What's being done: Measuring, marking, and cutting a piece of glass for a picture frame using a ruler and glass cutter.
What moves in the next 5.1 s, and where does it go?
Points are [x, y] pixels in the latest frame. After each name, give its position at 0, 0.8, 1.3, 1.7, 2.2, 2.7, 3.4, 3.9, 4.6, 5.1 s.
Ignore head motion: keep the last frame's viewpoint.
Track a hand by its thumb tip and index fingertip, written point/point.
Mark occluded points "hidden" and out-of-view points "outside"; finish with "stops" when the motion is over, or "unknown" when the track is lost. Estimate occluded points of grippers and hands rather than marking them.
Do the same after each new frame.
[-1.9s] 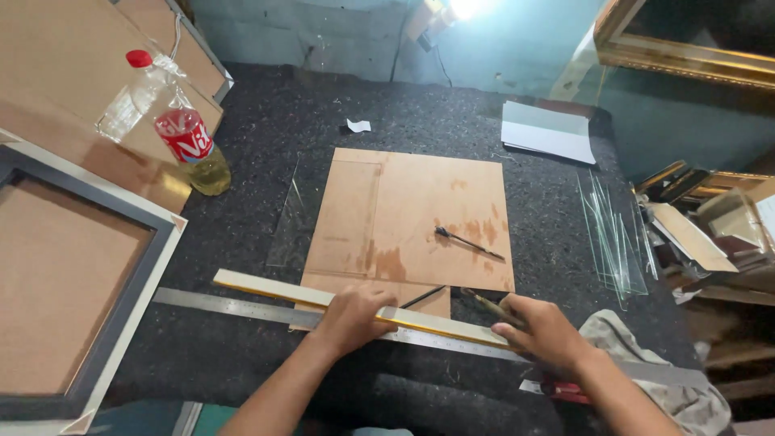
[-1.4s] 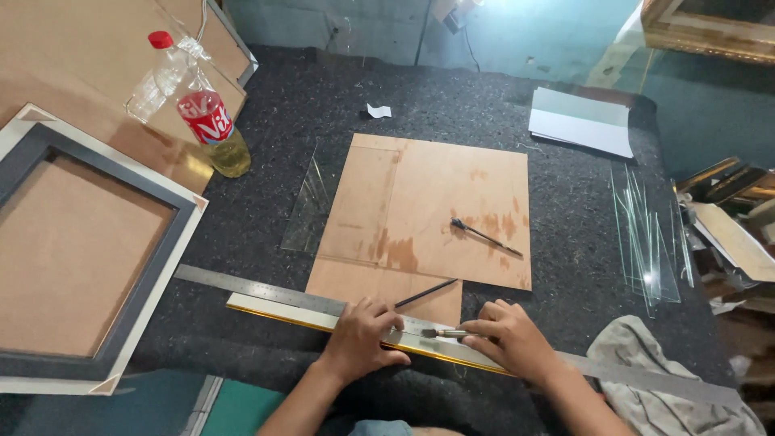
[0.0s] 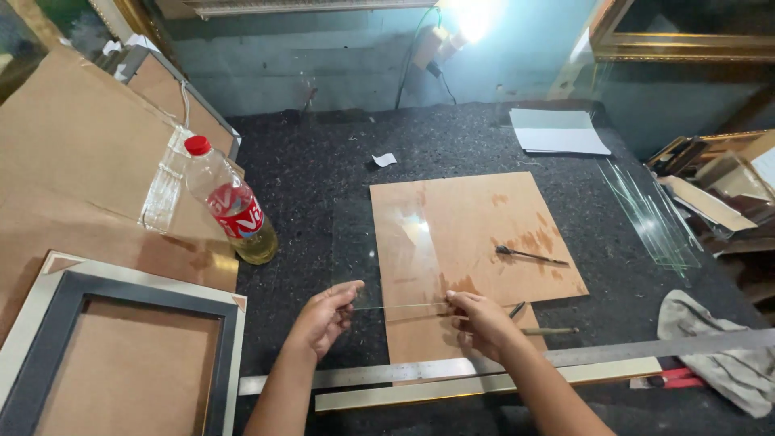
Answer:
clear glass pane: [387, 252] [436, 253] [566, 240] [620, 227] [615, 213] [584, 133] [561, 91] [556, 89] stops
left hand: [354, 294]/[362, 284] [401, 307]/[409, 296] [540, 271]/[538, 266] [592, 253]/[591, 256] [580, 221]/[587, 223] [535, 159]/[561, 160] [494, 167]/[520, 165] [524, 193]/[540, 212] [653, 213]/[641, 221] [668, 205]/[640, 209]
right hand: [448, 292]/[446, 303] [511, 292]/[516, 293] [703, 259]/[696, 267] [742, 236]/[716, 257] [704, 193]/[669, 191] [619, 133]/[609, 133] [580, 75]/[573, 86] [654, 115]/[630, 135] [683, 222]/[675, 217] [682, 228]/[675, 214]

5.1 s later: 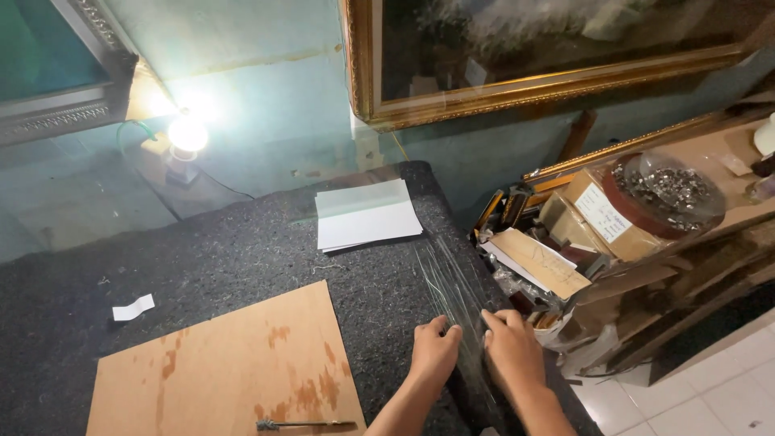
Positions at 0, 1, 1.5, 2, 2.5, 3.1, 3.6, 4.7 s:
bundle of glass strips: [460, 317] [458, 323] [426, 324] [407, 329] [412, 331] [413, 326] [418, 328] [466, 268]
left hand: [456, 322]/[442, 319] [440, 328]/[435, 316] [406, 340]/[400, 323] [388, 336]/[380, 321] [399, 337]/[394, 321] [401, 332]/[394, 323] [401, 337]/[395, 321] [449, 273]/[442, 263]
right hand: [492, 335]/[487, 312] [490, 326]/[480, 318] [466, 318]/[479, 301] [476, 335]/[486, 339] [433, 332]/[430, 336] [433, 327]/[459, 301] [441, 326]/[447, 317] [502, 281]/[495, 263]

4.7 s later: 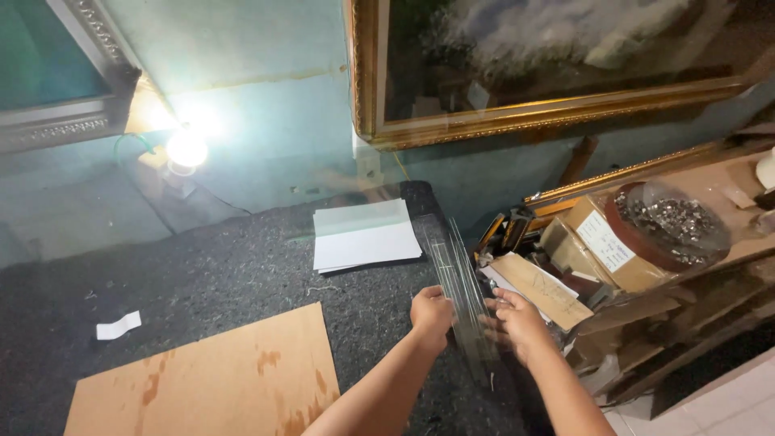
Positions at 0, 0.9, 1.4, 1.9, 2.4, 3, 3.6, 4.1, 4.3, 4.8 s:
bundle of glass strips: [463, 297] [451, 276] [461, 300] [461, 300] [446, 300] [443, 296] [452, 303] stops
left hand: [446, 301]/[439, 289] [395, 256]/[392, 262] [397, 257]/[386, 262] [395, 251]/[390, 250] [397, 278]/[380, 268] [435, 309]/[413, 293] [184, 423]/outside outside outside outside
right hand: [500, 311]/[493, 291] [491, 288]/[480, 274] [507, 312]/[493, 296] [506, 320]/[491, 300] [486, 308]/[475, 292] [474, 310]/[460, 296] [437, 383]/outside outside outside outside

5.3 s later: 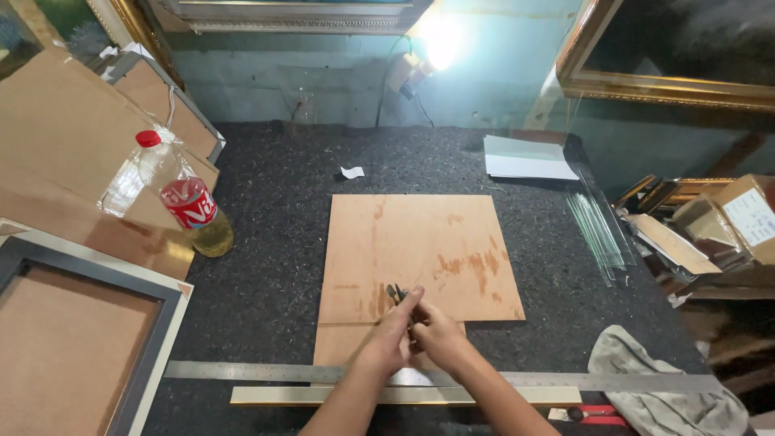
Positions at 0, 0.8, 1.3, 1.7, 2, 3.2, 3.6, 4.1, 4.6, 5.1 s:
white and gold moulding strip: [407, 395] [409, 408] outside outside stops
long steel ruler: [438, 378] [435, 390] [453, 428] stops
brass-handled glass cutter: [403, 312] [401, 370] [380, 368] [314, 365] [232, 360] [299, 261] [299, 269] [302, 278] [299, 320] [344, 339]
black pencil: [400, 298] [410, 362] [384, 363] hidden hidden hidden hidden hidden hidden hidden
small black brush: [397, 303] [405, 369] [383, 370] [315, 341] [234, 305] hidden hidden hidden hidden hidden
large stained plywood board: [419, 256] [419, 256] [419, 256] [419, 256] [419, 256] [401, 244] [396, 222] [400, 243] [400, 236] [395, 247]
small brown backing board: [369, 344] [369, 344] [369, 344] [395, 352] [330, 331] [493, 258] [430, 243] [432, 195] [529, 237] [445, 259]
left hand: [420, 301]/[418, 308] [417, 383]/[404, 360] [383, 379]/[378, 364] [333, 344]/[316, 343] [272, 318]/[270, 317] [319, 279]/[289, 270] [330, 242]/[324, 243] [330, 247]/[322, 243] [296, 258]/[314, 258] [321, 280]/[334, 279]
right hand: [414, 327]/[398, 304] [445, 384]/[450, 381] [473, 373]/[477, 369] [472, 336]/[481, 327] [441, 342]/[445, 337] [499, 289]/[511, 291] [447, 270]/[451, 259] [451, 216]/[460, 208] [549, 258]/[563, 253] [473, 277]/[514, 257]

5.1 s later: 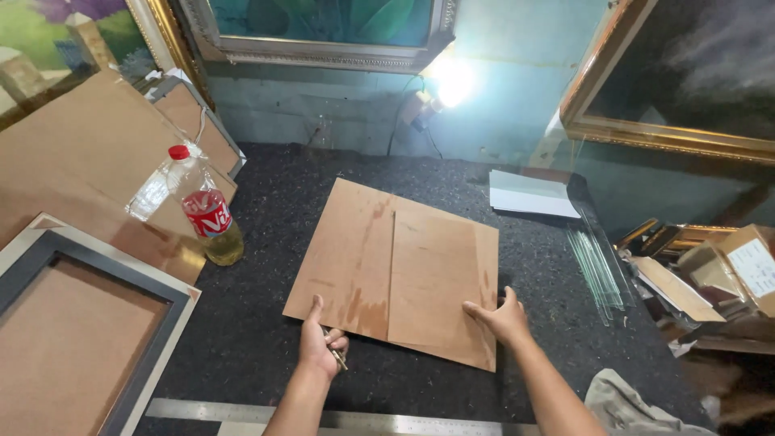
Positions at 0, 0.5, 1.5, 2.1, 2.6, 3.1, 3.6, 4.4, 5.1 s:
brass-handled glass cutter: [335, 355] [295, 360] hidden hidden hidden hidden hidden hidden [97, 197]
large stained plywood board: [394, 269] [370, 254] outside outside outside outside stops
small brown backing board: [442, 285] [419, 260] outside outside outside [29, 211] [29, 211] hidden hidden
grey and white picture frame: [75, 339] [75, 339] [5, 409] [25, 371] [51, 372] [55, 376] [54, 376] [72, 378] [61, 368]
creased cardboard sheet: [91, 163] [91, 163] [91, 163] [91, 163] [91, 163] [91, 163] outside outside [263, 271]
left hand: [318, 294]/[332, 295] [283, 304]/[298, 315] outside outside outside outside outside outside [152, 179]/[171, 187]
right hand: [466, 304]/[509, 287] [452, 272]/[448, 272] [30, 132]/[37, 89] [40, 133]/[57, 129] [95, 189]/[107, 182] outside outside outside [318, 71]/[297, 31]

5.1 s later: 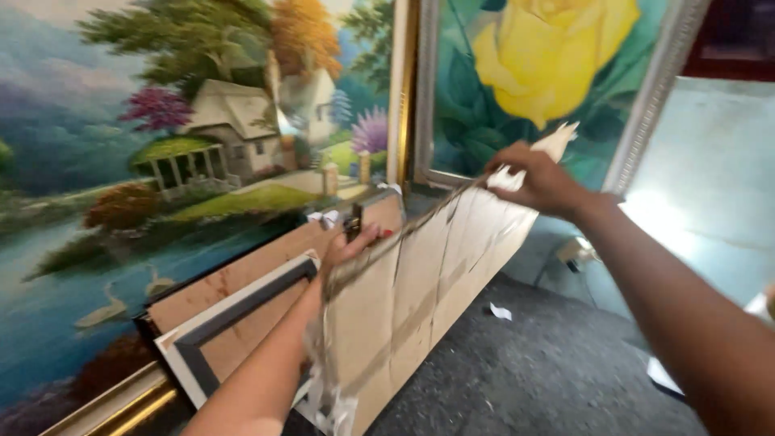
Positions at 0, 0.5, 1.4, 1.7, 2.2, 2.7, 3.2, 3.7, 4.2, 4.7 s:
long steel ruler: [314, 402] [314, 402] [314, 402] [314, 402] [314, 402] [314, 402] [314, 402] [314, 402] outside outside
brass-handled glass cutter: [352, 228] [428, 325] hidden hidden [404, 344] [434, 372] [412, 337] [398, 349] stops
small black brush: hidden [453, 291] hidden hidden [409, 342] [440, 370] [416, 348] [406, 351] stops
creased cardboard sheet: [424, 285] [467, 354] [456, 411] [486, 427] [517, 422] [530, 406] [495, 366] [495, 366] [495, 406] [507, 414]
left hand: [378, 227]/[382, 236] [479, 306]/[469, 312] [413, 282]/[407, 282] [345, 326]/[344, 321] [410, 353]/[396, 356] [426, 385]/[425, 378] [415, 362]/[405, 337] [430, 386]/[415, 343] outside outside
right hand: [490, 191]/[485, 169] [499, 292]/[494, 282] outside/[675, 432] outside outside outside/[561, 431] [508, 418]/[524, 398] outside outside outside

